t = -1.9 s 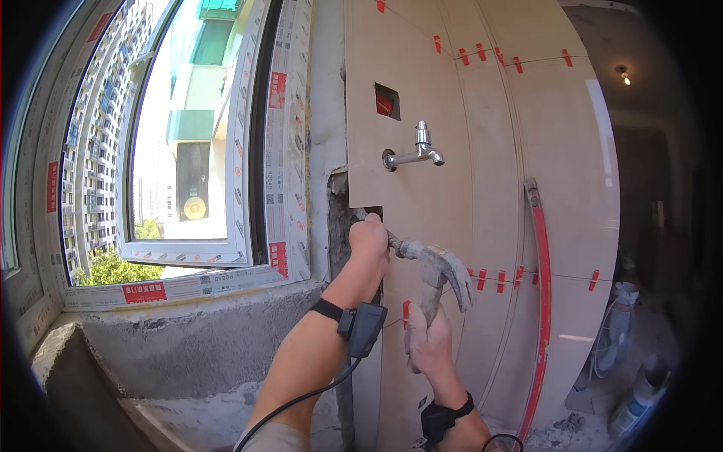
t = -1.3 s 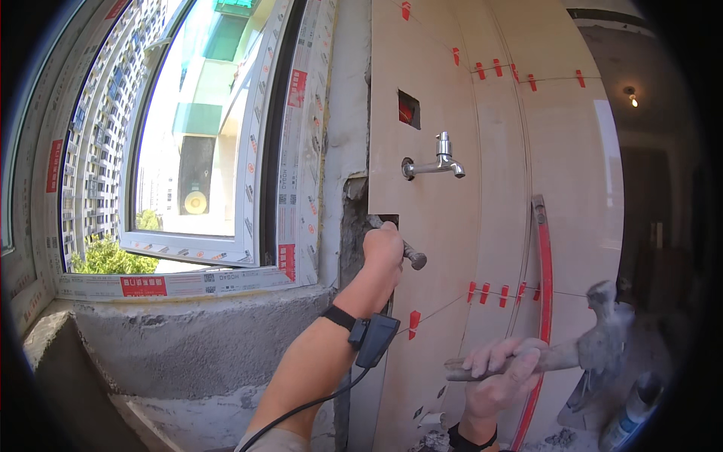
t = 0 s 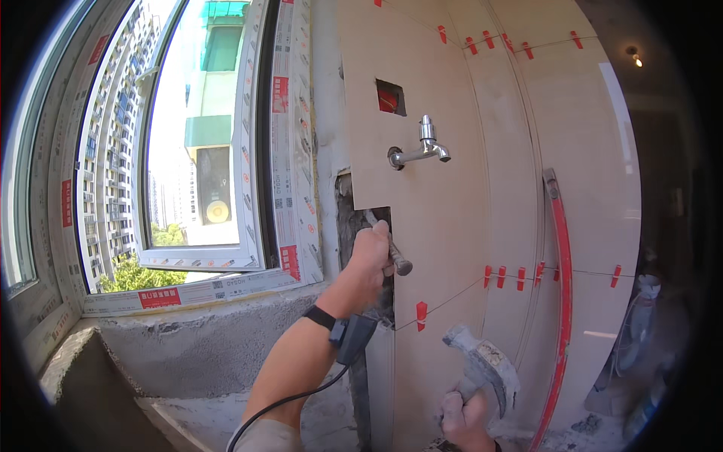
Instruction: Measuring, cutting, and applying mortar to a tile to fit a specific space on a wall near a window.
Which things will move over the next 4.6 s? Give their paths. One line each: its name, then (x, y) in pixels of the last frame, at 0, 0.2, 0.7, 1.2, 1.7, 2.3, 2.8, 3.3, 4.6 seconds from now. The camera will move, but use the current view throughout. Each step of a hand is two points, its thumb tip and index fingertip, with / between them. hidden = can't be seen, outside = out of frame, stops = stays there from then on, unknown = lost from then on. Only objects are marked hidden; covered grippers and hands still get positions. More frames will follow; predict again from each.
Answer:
claw hammer: (477, 376) (464, 383) (371, 366) (330, 354) (341, 333) (354, 309) (312, 392) (321, 392) (362, 329)
steel chisel: (387, 241) (370, 258) (349, 247) (339, 243) (336, 241) (336, 242) (341, 238) (341, 238) (344, 245)
left hand: (386, 222)/(389, 233) (366, 229)/(374, 244) (350, 217)/(358, 231) (342, 217)/(351, 230) (334, 215)/(339, 228) (342, 213)/(351, 225) (345, 210)/(351, 224) (347, 211)/(353, 224) (347, 215)/(353, 230)
right hand: (453, 391)/(447, 398) (437, 395)/(434, 408) (380, 379)/(394, 363) (367, 359)/(383, 348) (338, 403)/(356, 393) (384, 333)/(396, 327) (368, 360)/(381, 358) (368, 338)/(381, 335) (404, 335)/(411, 331)

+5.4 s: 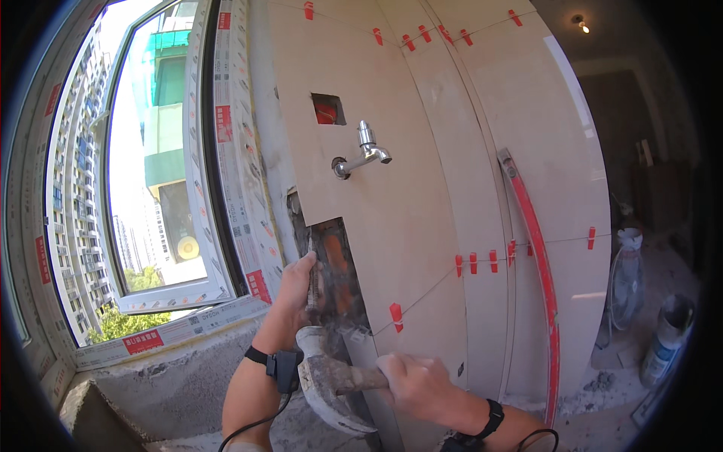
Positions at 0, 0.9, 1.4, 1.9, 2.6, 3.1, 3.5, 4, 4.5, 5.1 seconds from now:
claw hammer: (348, 381) (479, 401) outside outside outside hidden hidden hidden hidden hidden
steel chisel: (313, 282) (338, 367) hidden hidden hidden hidden hidden hidden hidden hidden
small rectangular beige tile: hidden hidden outside outside outside (359, 406) (307, 296) (322, 283) (325, 280) (331, 277)
left hand: (312, 250)/(324, 265) (342, 365)/(348, 376) outside outside outside (371, 448)/(366, 398) (341, 324)/(286, 276) (350, 298)/(295, 263) (355, 293)/(300, 260) (357, 291)/(310, 261)
right hand: (374, 380)/(384, 366) (481, 408)/(489, 391) outside unknown

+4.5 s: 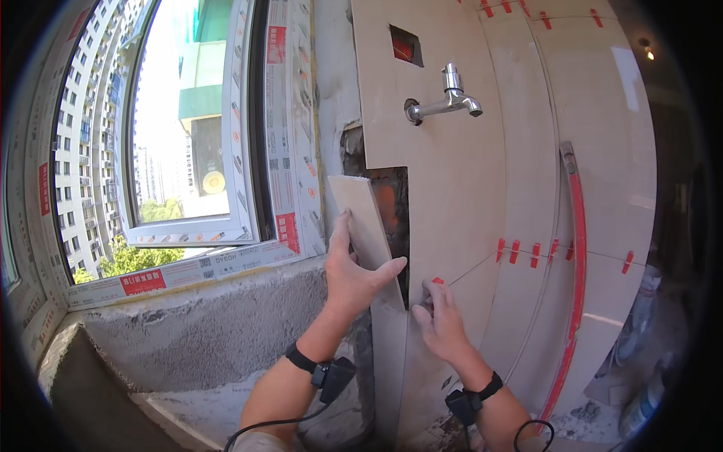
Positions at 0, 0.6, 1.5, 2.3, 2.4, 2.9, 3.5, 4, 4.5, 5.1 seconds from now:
small rectangular beige tile: (368, 237) (375, 235) (383, 230) (391, 232) (389, 232) (390, 238) (390, 239) (390, 236) (389, 245) (396, 248)
left hand: (399, 259)/(342, 210) (399, 256)/(353, 212) (405, 251)/(371, 213) (415, 233)/(374, 188) (414, 218)/(374, 171) (419, 200)/(397, 154) (418, 183)/(405, 154) (417, 184)/(402, 153) (419, 183)/(403, 155) (422, 180)/(406, 153)

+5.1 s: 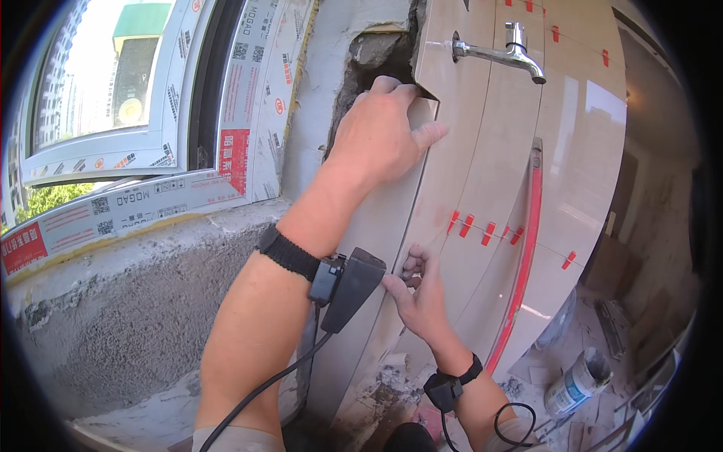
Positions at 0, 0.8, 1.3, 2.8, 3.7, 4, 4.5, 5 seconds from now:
small rectangular beige tile: (386, 203) (380, 201) (386, 200) (361, 183) (366, 177) (366, 180) (374, 181) (379, 181)
left hand: (435, 126)/(416, 89) (437, 132)/(413, 92) (435, 129)/(411, 94) (383, 248)/(320, 206) (387, 260)/(329, 187) (389, 263)/(328, 188) (391, 264)/(338, 194) (394, 266)/(345, 199)
right hand: (382, 277)/(411, 247) (385, 275)/(408, 250) (384, 275)/(407, 253) (388, 263)/(399, 247) (395, 257)/(403, 244) (392, 260)/(400, 244) (395, 263)/(404, 247) (407, 169)/(433, 161)

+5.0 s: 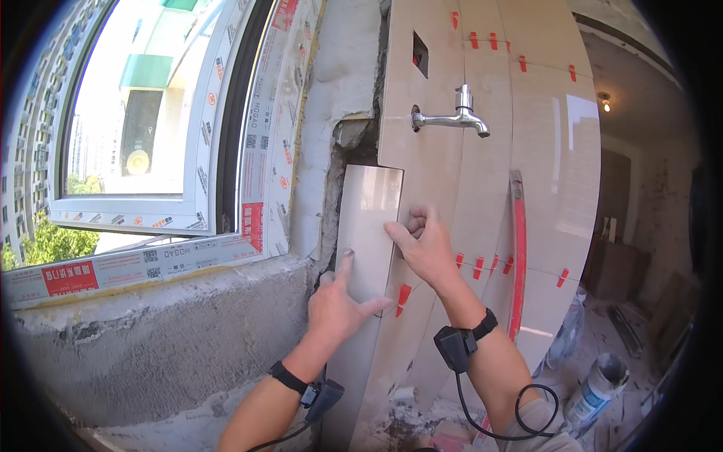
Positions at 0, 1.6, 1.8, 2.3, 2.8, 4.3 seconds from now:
small rectangular beige tile: (367, 235) (375, 228) (377, 224) (375, 230) (375, 228) (361, 238)
right hand: (388, 223)/(412, 213) (401, 222)/(420, 209) (401, 221)/(420, 208) (402, 217)/(421, 206) (400, 217)/(420, 206) (381, 230)/(406, 215)

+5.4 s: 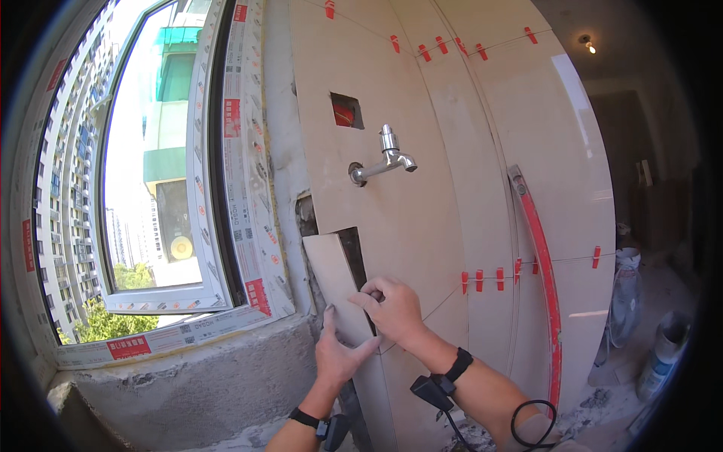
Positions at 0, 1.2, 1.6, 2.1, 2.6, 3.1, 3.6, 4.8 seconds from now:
small rectangular beige tile: (338, 288) (398, 351) (504, 347) (533, 427) (622, 366) (669, 304) (688, 277) (665, 265)
left hand: (374, 339)/(324, 308) (394, 422)/(345, 374) (522, 415)/(477, 354) (547, 442)/(536, 429) (638, 364)/(624, 365) (679, 300)/(667, 311) unknown
right hand: (352, 295)/(367, 291) (429, 358)/(415, 331) (519, 342)/(516, 364) (623, 384)/(614, 416) unknown

